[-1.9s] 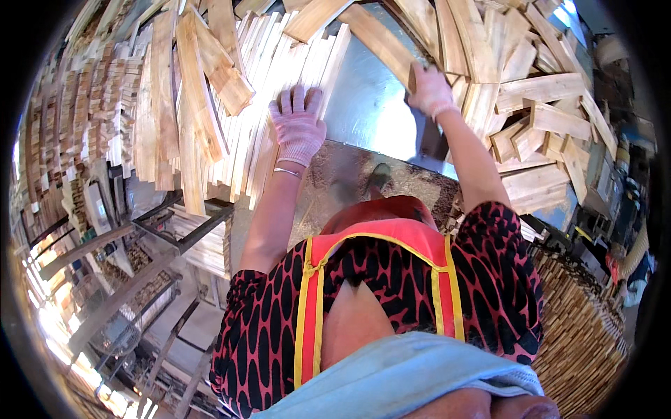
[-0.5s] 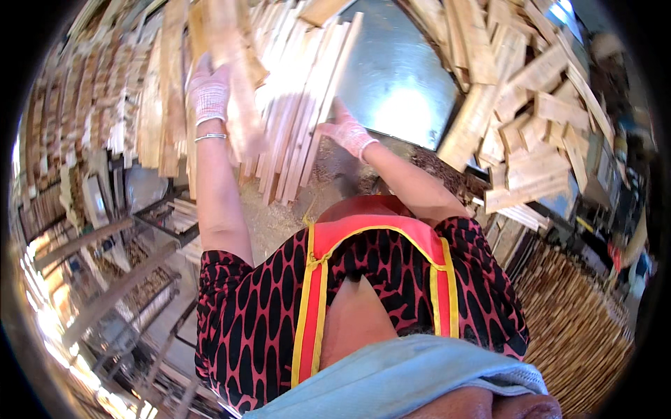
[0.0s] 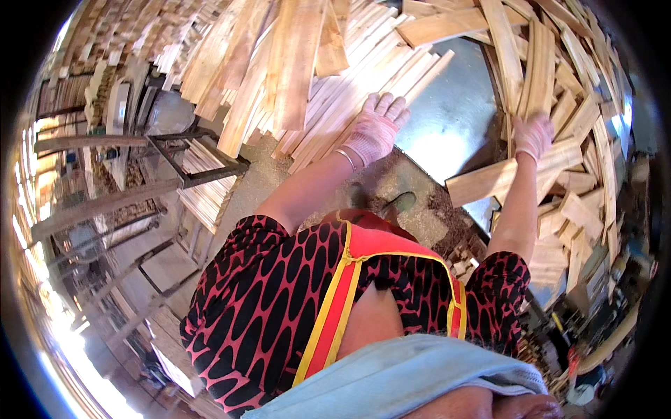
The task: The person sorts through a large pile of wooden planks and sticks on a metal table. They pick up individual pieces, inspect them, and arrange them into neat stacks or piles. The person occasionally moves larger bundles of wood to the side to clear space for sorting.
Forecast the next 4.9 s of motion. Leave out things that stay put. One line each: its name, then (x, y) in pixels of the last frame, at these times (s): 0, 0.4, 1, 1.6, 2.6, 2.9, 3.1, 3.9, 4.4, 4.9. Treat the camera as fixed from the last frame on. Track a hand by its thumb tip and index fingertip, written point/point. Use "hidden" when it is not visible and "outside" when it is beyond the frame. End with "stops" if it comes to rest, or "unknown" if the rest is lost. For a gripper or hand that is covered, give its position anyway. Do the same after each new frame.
light brown wooden plank: (538, 71) (506, 114) (412, 106) hidden hidden hidden hidden hidden hidden hidden
pale wooden plank: (508, 175) (508, 175) (517, 186) (412, 102) hidden hidden hidden hidden hidden hidden
cream wooden plank: hidden hidden hidden hidden (465, 90) (472, 71) (446, 95) (432, 106) (424, 113) hidden
short wide wooden board: hidden hidden hidden hidden hidden hidden hidden hidden (441, 39) (389, 10)
left hand: (388, 127)/(392, 104) (406, 143)/(404, 109) (396, 130)/(410, 105) (399, 140)/(407, 109) (402, 148)/(407, 111) (402, 148)/(410, 112) (404, 149)/(411, 114) (400, 139)/(406, 106) (401, 142)/(406, 111) (405, 152)/(412, 118)
right hand: (515, 113)/(534, 111) (466, 160)/(492, 149) (495, 180)/(529, 182) (475, 111)/(494, 105) (410, 149)/(416, 131) (456, 110)/(483, 92) (422, 168)/(449, 140) (432, 139)/(433, 129) (507, 49)/(501, 45) (437, 126)/(447, 115)

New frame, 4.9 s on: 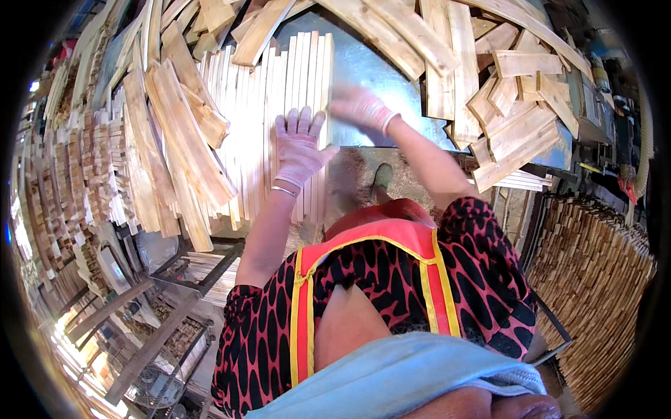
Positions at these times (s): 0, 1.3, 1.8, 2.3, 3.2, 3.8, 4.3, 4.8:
yellowish wooden slat: hidden (336, 94) (330, 113) (330, 113) hidden hidden hidden hidden
long wooden plank: (414, 31) (414, 31) (415, 84) (404, 125) (330, 123) hidden hidden hidden
wide yellowish wooden plank: hidden hidden hidden hidden (365, 36) (380, 68) (335, 101) (338, 100)
long whitish wooden plank: hidden (460, 61) (460, 61) (460, 61) (460, 61) (460, 61) (460, 61) (388, 88)
left hand: (331, 144)/(314, 114) (338, 146)/(320, 111) (333, 142)/(322, 113) (336, 135)/(327, 106) (341, 140)/(311, 114) (333, 143)/(317, 114) (343, 134)/(327, 101) (344, 138)/(330, 108)
right hand: (336, 104)/(341, 87) (329, 184)/(332, 159) (410, 95)/(410, 65) (424, 163)/(404, 132) (366, 15)/(361, 14) (395, 90)/(378, 72) (358, 143)/(354, 126) (380, 110)/(398, 86)

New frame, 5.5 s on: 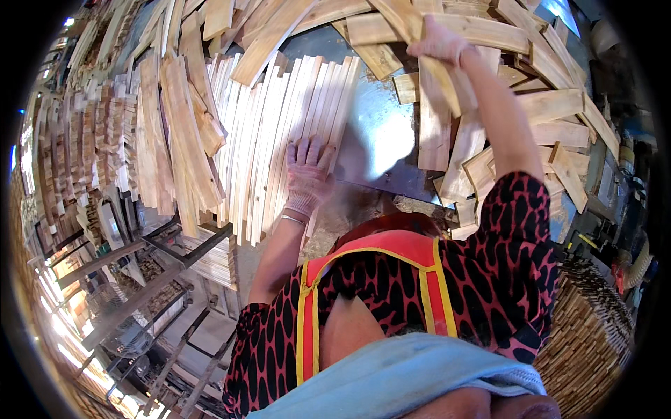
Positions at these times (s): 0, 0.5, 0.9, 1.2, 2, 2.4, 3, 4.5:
broad grained wooden plank: (425, 44) (419, 145) (389, 150) (363, 154) (311, 147) (353, 116) (351, 129) hidden
smooth beige wooden plank: (434, 115) (434, 115) (434, 115) (434, 126) (348, 162) hidden hidden hidden
long light wooden board: hidden hidden hidden hidden hidden (441, 46) (470, 32) (482, 57)
left hand: (331, 174)/(331, 148) (336, 167)/(335, 137) (343, 169)/(336, 138) (346, 177)/(340, 153) (291, 165)/(289, 143) (323, 179)/(317, 159) (335, 182)/(330, 155) (349, 190)/(344, 159)
right hand: (412, 45)/(420, 21) (431, 147)/(395, 127) (380, 156)/(385, 149) (417, 121)/(435, 103) (347, 168)/(357, 152) (350, 180)/(348, 147) (414, 20)/(413, 17) (385, 81)/(387, 67)

